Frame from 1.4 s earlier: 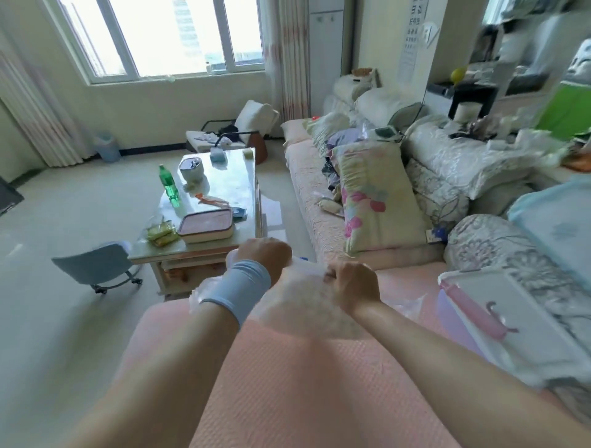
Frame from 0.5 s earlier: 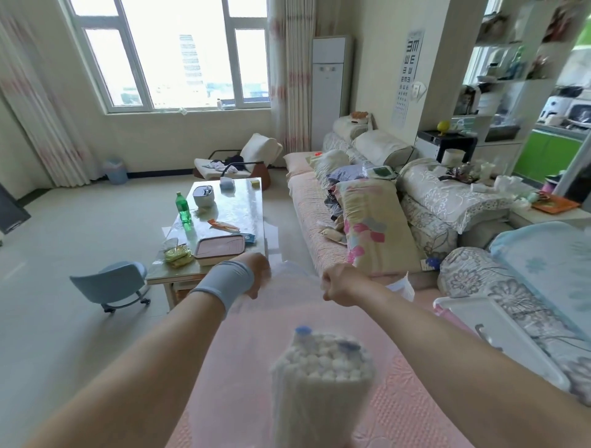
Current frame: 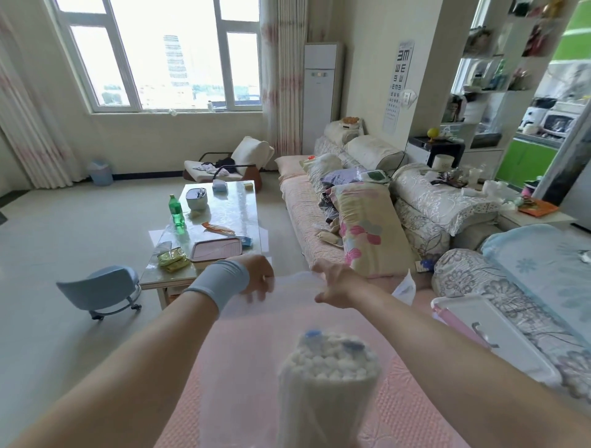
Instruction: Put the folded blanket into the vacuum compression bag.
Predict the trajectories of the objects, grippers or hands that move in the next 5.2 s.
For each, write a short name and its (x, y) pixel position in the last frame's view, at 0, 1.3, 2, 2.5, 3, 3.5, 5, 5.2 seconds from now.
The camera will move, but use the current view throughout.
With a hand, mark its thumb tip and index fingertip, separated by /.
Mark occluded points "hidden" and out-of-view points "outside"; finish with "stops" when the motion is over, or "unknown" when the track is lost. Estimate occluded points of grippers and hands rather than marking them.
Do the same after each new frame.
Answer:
clear vacuum compression bag: (286, 360) (366, 325) (340, 328) (311, 304) (315, 268) (312, 365) (296, 383) (300, 378)
folded cream blanket: (327, 390) (364, 359) (325, 357) (303, 338) (309, 282) (312, 330) (314, 356) (317, 353)
left hand: (257, 287)/(264, 297) (340, 302)/(334, 291) (309, 294)/(304, 299) (291, 253)/(289, 259) (294, 263)/(298, 265) (307, 359)/(310, 363) (328, 390)/(314, 360) (321, 384)/(316, 353)
right hand: (314, 299)/(315, 280) (375, 250)/(369, 253) (369, 258)/(361, 256) (334, 249)/(328, 253) (343, 274)/(334, 273) (343, 397)/(341, 394) (336, 403)/(329, 379) (332, 396)/(326, 369)

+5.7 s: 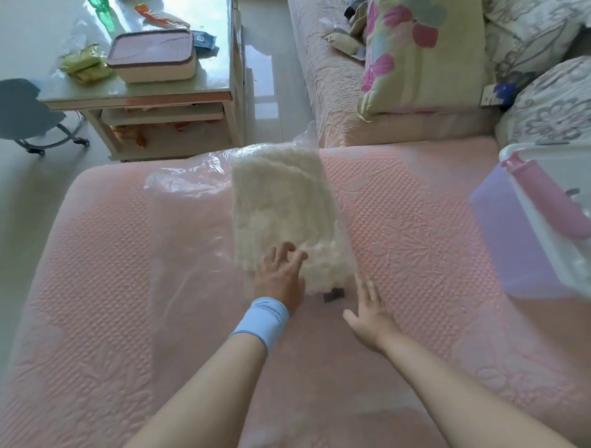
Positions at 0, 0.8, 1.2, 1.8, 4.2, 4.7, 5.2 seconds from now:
clear vacuum compression bag: (263, 282) (260, 303) (188, 208) outside outside (181, 249) (240, 292)
folded cream blanket: (286, 220) (299, 222) (288, 157) (280, 223) outside (254, 171) (270, 229)
left hand: (298, 280)/(304, 257) (325, 358)/(340, 314) (325, 212)/(325, 198) unknown
right hand: (344, 310)/(360, 272) (371, 296)/(373, 293) (378, 201)/(350, 166) unknown

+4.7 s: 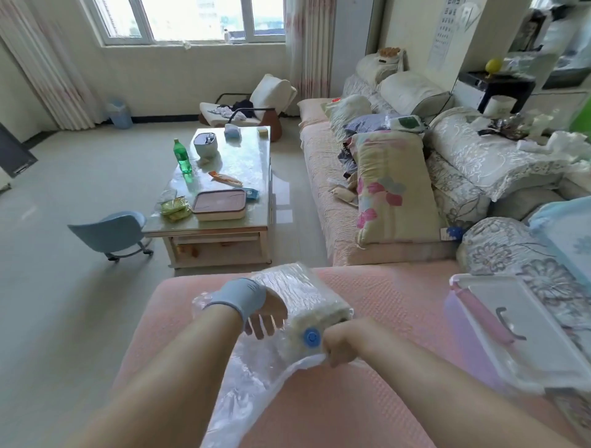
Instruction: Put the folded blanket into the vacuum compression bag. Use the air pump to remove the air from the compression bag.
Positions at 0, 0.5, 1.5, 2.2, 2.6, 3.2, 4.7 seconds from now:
clear vacuum compression bag: (272, 342) (281, 376) (282, 312) (275, 315) (265, 316) stops
folded cream blanket: (300, 305) (300, 331) (302, 332) (311, 341) stops
pink hand air pump: (484, 316) (484, 316) (484, 316) (484, 316) (484, 316) (483, 320) (449, 348)
left hand: (282, 318)/(276, 331) (292, 339)/(293, 330) (297, 344)/(288, 324) (309, 432)/(299, 411) (362, 402)/(355, 386) (491, 379)/(496, 360) (439, 351)/(439, 348)
right hand: (330, 359)/(336, 356) (331, 342)/(319, 335) (312, 344)/(315, 322) outside/(333, 411) (372, 410)/(367, 393) (523, 384)/(515, 367) (449, 349)/(444, 350)

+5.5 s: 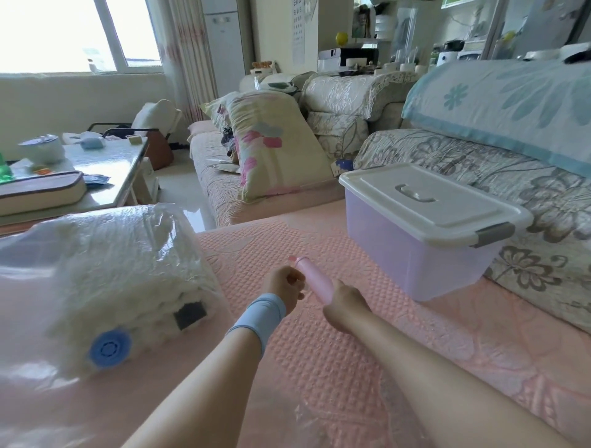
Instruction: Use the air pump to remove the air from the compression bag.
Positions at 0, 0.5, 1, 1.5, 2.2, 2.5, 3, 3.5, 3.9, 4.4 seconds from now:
clear vacuum compression bag: (111, 328) (111, 328) (132, 327) (179, 314) (173, 321) (169, 324) stops
pink hand air pump: (316, 280) (283, 298) (288, 341) stops
left hand: (295, 281)/(303, 281) (225, 346)/(235, 342) outside outside outside outside unknown
right hand: (331, 304)/(334, 285) (256, 343)/(262, 309) outside outside outside outside outside unknown

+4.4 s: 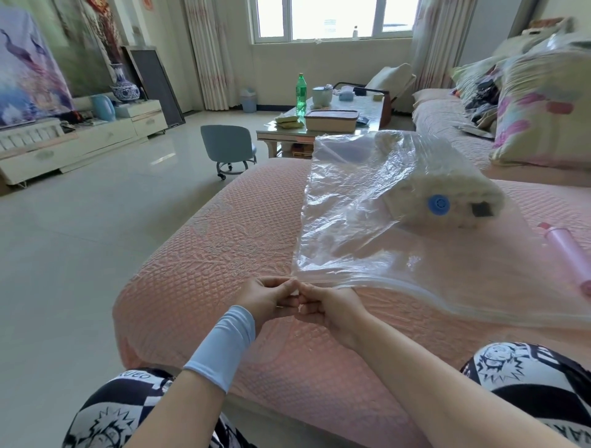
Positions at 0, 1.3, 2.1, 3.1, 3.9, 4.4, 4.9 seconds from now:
left hand: (300, 284)/(300, 286) (303, 288)/(303, 290) (308, 288)/(307, 293) (312, 285)/(313, 291) (310, 277)/(311, 283) (319, 261)/(324, 271) (343, 273)/(343, 276)
right hand: (296, 287)/(291, 294) (300, 290)/(301, 300) (303, 289)/(298, 297) (327, 283)/(329, 290) (333, 278)/(334, 284) (350, 271)/(348, 276) (361, 276)/(364, 280)

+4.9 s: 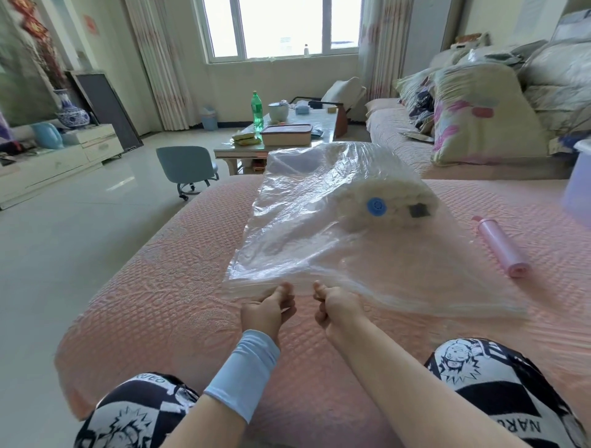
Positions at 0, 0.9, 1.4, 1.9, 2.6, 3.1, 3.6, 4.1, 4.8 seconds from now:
left hand: (291, 287)/(291, 289) (308, 284)/(313, 290) (315, 270)/(321, 284) (346, 286)/(345, 289) (368, 272)/(368, 282) (361, 274)/(359, 280) (425, 274)/(422, 284) (411, 279)/(410, 283) (466, 293)/(465, 296)
right hand: (311, 286)/(313, 290) (329, 288)/(332, 286) (354, 281)/(356, 286) (356, 289)/(363, 289) (370, 276)/(370, 279) (405, 286)/(406, 281) (422, 278)/(424, 282) (449, 286)/(456, 283) (460, 293)/(461, 296)

